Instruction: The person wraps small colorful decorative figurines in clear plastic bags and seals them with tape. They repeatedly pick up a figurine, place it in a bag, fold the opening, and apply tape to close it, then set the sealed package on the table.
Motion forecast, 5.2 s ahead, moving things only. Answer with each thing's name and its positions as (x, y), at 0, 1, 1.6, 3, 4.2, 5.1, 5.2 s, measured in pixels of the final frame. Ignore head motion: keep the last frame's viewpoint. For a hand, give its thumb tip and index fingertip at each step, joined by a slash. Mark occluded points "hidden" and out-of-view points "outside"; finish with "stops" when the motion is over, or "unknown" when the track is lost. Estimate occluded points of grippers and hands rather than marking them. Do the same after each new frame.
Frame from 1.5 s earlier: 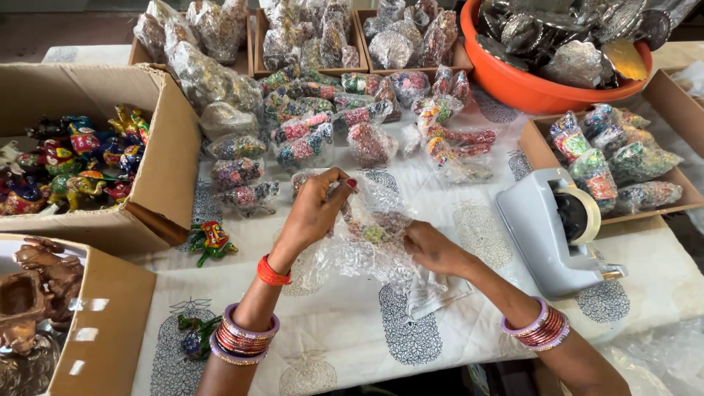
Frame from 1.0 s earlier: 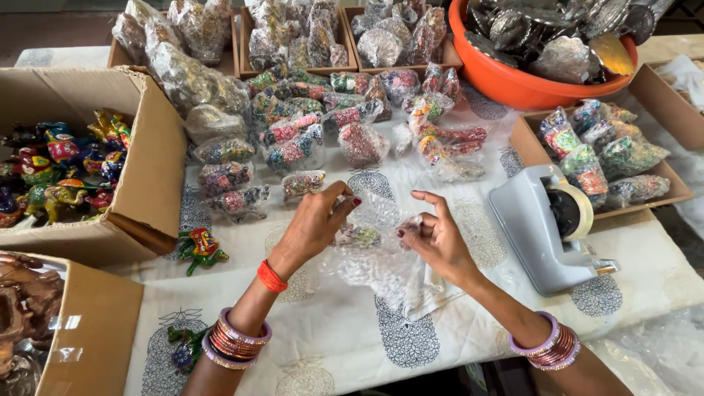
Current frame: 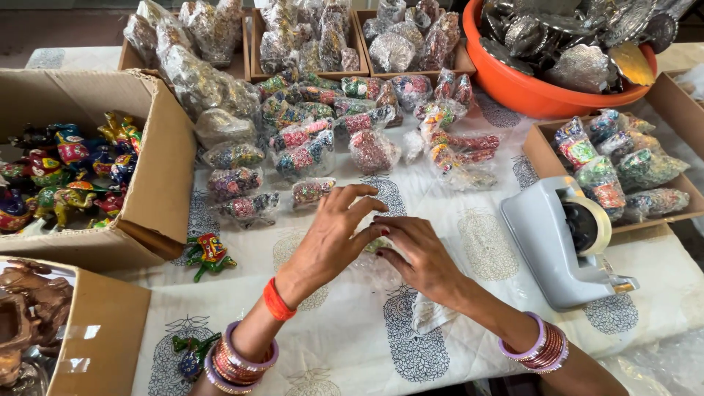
colorful figurine in clear plastic bag: (377, 243) (374, 248) (372, 248) (338, 200) (324, 195) (381, 235) (382, 245)
left hand: (382, 234)/(383, 207) (362, 257)/(376, 227) (358, 243)/(386, 207) (325, 201)/(333, 180) (320, 196)/(303, 170) (331, 211)/(318, 165) (356, 239)/(346, 182)
right hand: (381, 255)/(379, 227) (385, 261)/(383, 236) (380, 260)/(383, 238) (403, 193)/(403, 188) (364, 236)/(380, 168) (402, 219)/(400, 196) (395, 231)/(393, 209)

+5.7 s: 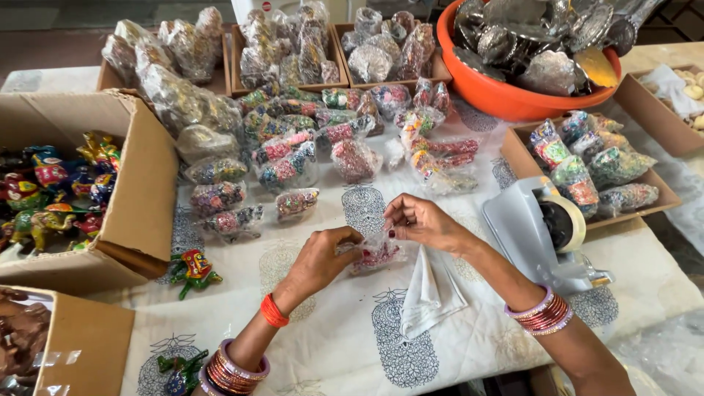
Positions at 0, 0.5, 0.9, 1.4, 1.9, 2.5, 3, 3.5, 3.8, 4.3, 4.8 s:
colorful figurine in clear plastic bag: (375, 255) (374, 252) (380, 252) (379, 253) (375, 254) (376, 256) (371, 255) (353, 202) (317, 197) (320, 214) (329, 247)
left hand: (361, 253)/(361, 240) (363, 248)/(363, 239) (362, 250)/(364, 241) (362, 252)/(367, 242) (355, 267)/(366, 254) (363, 272)/(364, 262) (359, 269)/(364, 258) (341, 247)/(339, 203) (324, 220)/(315, 189) (310, 222)/(327, 202) (334, 227)/(348, 209)
right hand: (392, 236)/(387, 217) (387, 251)/(374, 228) (389, 249)/(385, 240) (393, 246)/(386, 237) (399, 264)/(388, 258) (397, 262)/(392, 254) (387, 265)/(388, 255) (375, 230)/(382, 222) (338, 240)/(340, 231) (352, 242)/(334, 213) (361, 233)/(350, 231)

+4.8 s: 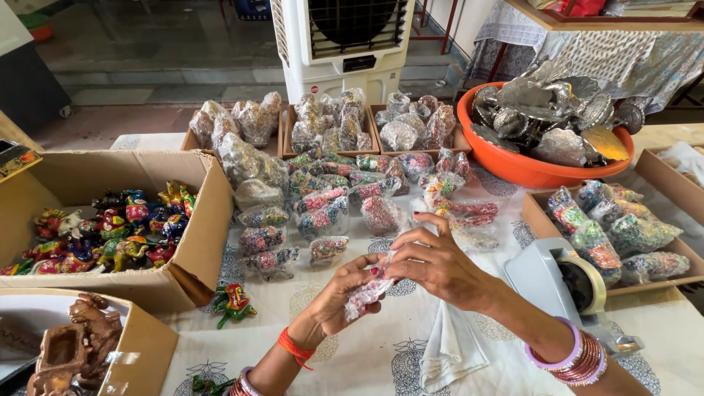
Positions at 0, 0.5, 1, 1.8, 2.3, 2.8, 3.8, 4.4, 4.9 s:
colorful figurine in clear plastic bag: (368, 288) (382, 276) (383, 282) (371, 270) (355, 255) (345, 255) (334, 256) stops
left hand: (373, 271)/(385, 257) (388, 282)/(383, 255) (403, 302)/(389, 269) (378, 276)/(371, 261) (358, 261)/(353, 246) (350, 256)/(343, 249) (343, 257)/(331, 259) stops
right hand: (398, 275)/(389, 273) (398, 288)/(395, 271) (398, 284)/(388, 264) (418, 280)/(406, 262) (376, 318)/(393, 274) (385, 286)/(390, 280) (370, 288)/(369, 268) (382, 281)/(382, 277) (382, 279)/(382, 269)

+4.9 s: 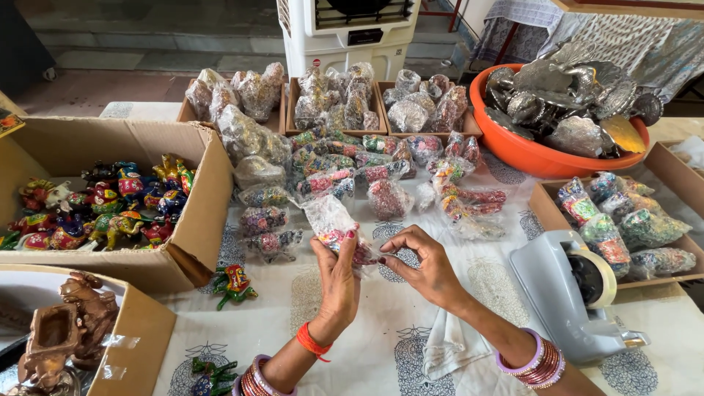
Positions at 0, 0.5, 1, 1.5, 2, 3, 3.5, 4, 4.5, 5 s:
colorful figurine in clear plastic bag: (338, 234) (337, 234) (337, 235) (331, 237) (335, 239) (334, 238) (335, 234) (376, 238) (385, 247) (377, 245)
left hand: (348, 237)/(337, 237) (347, 237)/(335, 238) (344, 236)/(333, 237) (337, 239)/(329, 243) (343, 239)/(346, 234) (347, 239)/(346, 234) (355, 238)/(355, 237) (382, 281)/(376, 230) (395, 293)/(394, 243) (385, 264)/(390, 255)
right hand: (386, 261)/(386, 251) (387, 260)/(387, 244) (384, 269)/(383, 263) (368, 277)/(364, 265) (380, 269)/(374, 253) (370, 259)/(381, 254) (378, 272)/(364, 251) (405, 263)/(384, 258) (411, 272)/(393, 272) (409, 277)/(390, 263)

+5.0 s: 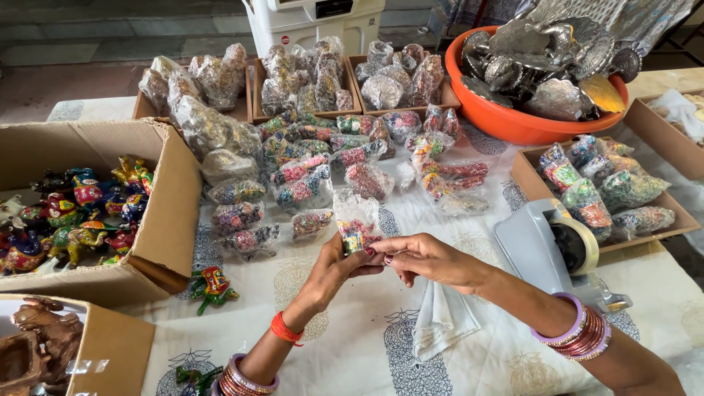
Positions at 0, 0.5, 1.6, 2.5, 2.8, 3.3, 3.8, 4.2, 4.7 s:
colorful figurine in clear plastic bag: (355, 230) (361, 235) (414, 244) (410, 241) (408, 241) (408, 242) (409, 241) (406, 240) (409, 235)
strip of clear tape: hidden hidden hidden (633, 303) (624, 305) (613, 307) (607, 324) (598, 324) (578, 347)
left hand: (365, 249)/(370, 238) (370, 257)/(370, 232) (423, 261)/(418, 244) (417, 259)/(412, 243) (417, 259)/(413, 243) (417, 260)/(411, 245) (418, 258)/(412, 243) (415, 257)/(410, 241) (418, 253)/(414, 235)
right hand: (390, 261)/(370, 247) (489, 261)/(474, 246) (636, 306)/(622, 286) (644, 321)/(632, 316) (637, 319)/(621, 321) (616, 321)/(614, 315) (623, 321)/(615, 319) (616, 314)/(611, 321) (583, 348)/(577, 354)

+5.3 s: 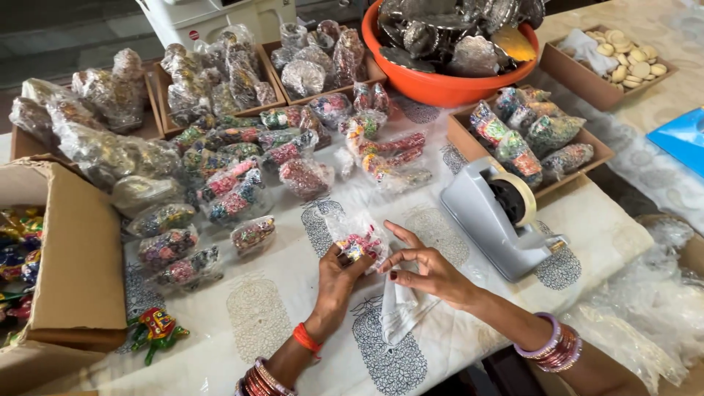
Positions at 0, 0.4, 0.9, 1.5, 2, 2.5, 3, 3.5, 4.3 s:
colorful figurine in clear plastic bag: (359, 243) (363, 241) (363, 236) (363, 241) (368, 243) (379, 248) (364, 243) (332, 223) (259, 192)
left hand: (370, 257)/(363, 244) (369, 254)/(365, 245) (365, 249)/(364, 240) (360, 246)/(364, 245) (364, 247)/(368, 247) (372, 254)/(378, 258) (361, 253)/(363, 249) (339, 238)/(337, 225) (268, 208)/(262, 201)
right hand: (395, 282)/(387, 277) (386, 268)/(379, 263) (380, 262)/(374, 257) (379, 267)/(374, 255) (378, 268)/(384, 212) (383, 267)/(386, 202) (393, 227)/(395, 195) (352, 240)/(356, 198) (286, 195)/(283, 172)

